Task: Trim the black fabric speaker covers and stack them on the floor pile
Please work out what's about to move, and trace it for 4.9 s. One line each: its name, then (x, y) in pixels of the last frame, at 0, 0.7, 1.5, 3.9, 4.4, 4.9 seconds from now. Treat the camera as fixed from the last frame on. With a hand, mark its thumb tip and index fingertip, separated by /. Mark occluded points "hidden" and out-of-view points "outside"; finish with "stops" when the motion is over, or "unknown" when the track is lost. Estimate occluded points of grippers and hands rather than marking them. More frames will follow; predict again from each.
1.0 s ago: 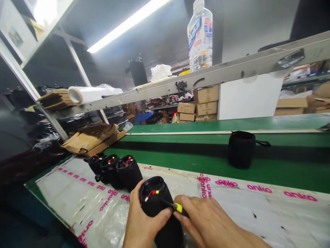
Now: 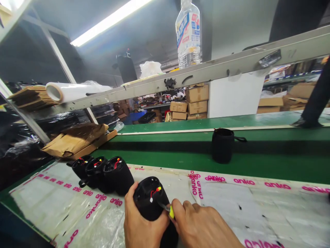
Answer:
yellow and black utility knife: (171, 212) (169, 208) (174, 213) (177, 227) (179, 231) (176, 233)
black fabric-covered speaker: (155, 209) (153, 210) (157, 218) (164, 236) (164, 234) (160, 234)
left hand: (161, 203)/(137, 184) (158, 202)/(134, 183) (163, 210)/(144, 184) (162, 220)/(159, 217) (165, 220)/(159, 211) (163, 224)/(154, 204)
right hand: (184, 215)/(178, 218) (174, 214)/(175, 216) (180, 218)/(179, 218) (185, 235)/(183, 230) (186, 239)/(184, 233) (187, 247)/(180, 233)

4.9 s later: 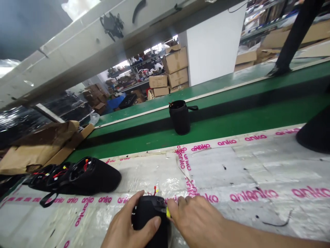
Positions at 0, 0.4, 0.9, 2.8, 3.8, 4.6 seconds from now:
yellow and black utility knife: (168, 211) (166, 212) (166, 211) (170, 159) (192, 171) (194, 200)
black fabric-covered speaker: (152, 220) (151, 223) (150, 226) (115, 174) (112, 180) (112, 180)
black fabric-covered speaker: (180, 117) (180, 117) (180, 117) (180, 117) hidden (179, 200)
left hand: (153, 212)/(143, 193) (151, 215)/(143, 190) (144, 214)/(136, 191) (118, 173)/(98, 164) unknown
right hand: (181, 218)/(172, 211) (182, 217)/(171, 212) (172, 215)/(172, 214) (164, 162)/(163, 157) (174, 176)/(177, 170) (199, 205)/(195, 204)

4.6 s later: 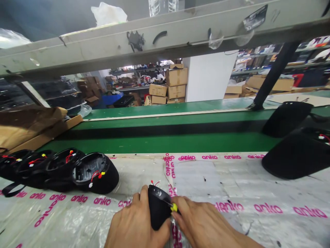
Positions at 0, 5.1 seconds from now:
yellow and black utility knife: (174, 207) (135, 163)
black fabric-covered speaker: (159, 207) (133, 166)
right hand: (177, 212)/(174, 211) (134, 170)/(131, 161)

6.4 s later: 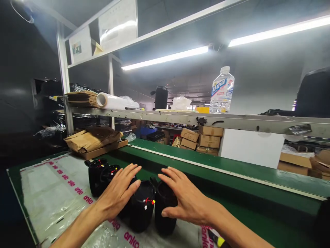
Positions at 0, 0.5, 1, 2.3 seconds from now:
black fabric-covered speaker: (141, 206) (141, 206) (141, 206) (149, 211)
black fabric-covered speaker: (165, 209) (170, 223) (162, 226) (172, 226)
black fabric-covered speaker: (109, 183) (109, 183) (108, 192) (113, 194)
left hand: (138, 183)/(141, 169) (138, 178)/(143, 174) (125, 182)/(126, 167) (126, 195)/(137, 169)
right hand: (166, 219)/(160, 177) (174, 234)/(155, 189) (158, 220)/(153, 206) (157, 214)/(164, 205)

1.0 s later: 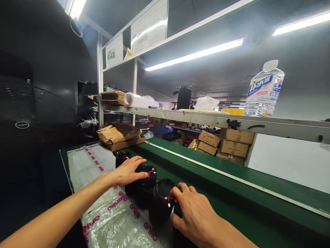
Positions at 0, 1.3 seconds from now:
black fabric-covered speaker: (162, 201) (168, 206)
black fabric-covered speaker: (180, 224) (191, 227)
left hand: (148, 174)/(148, 161) (148, 187)/(158, 164)
right hand: (178, 217)/(173, 202) (178, 211)/(185, 204)

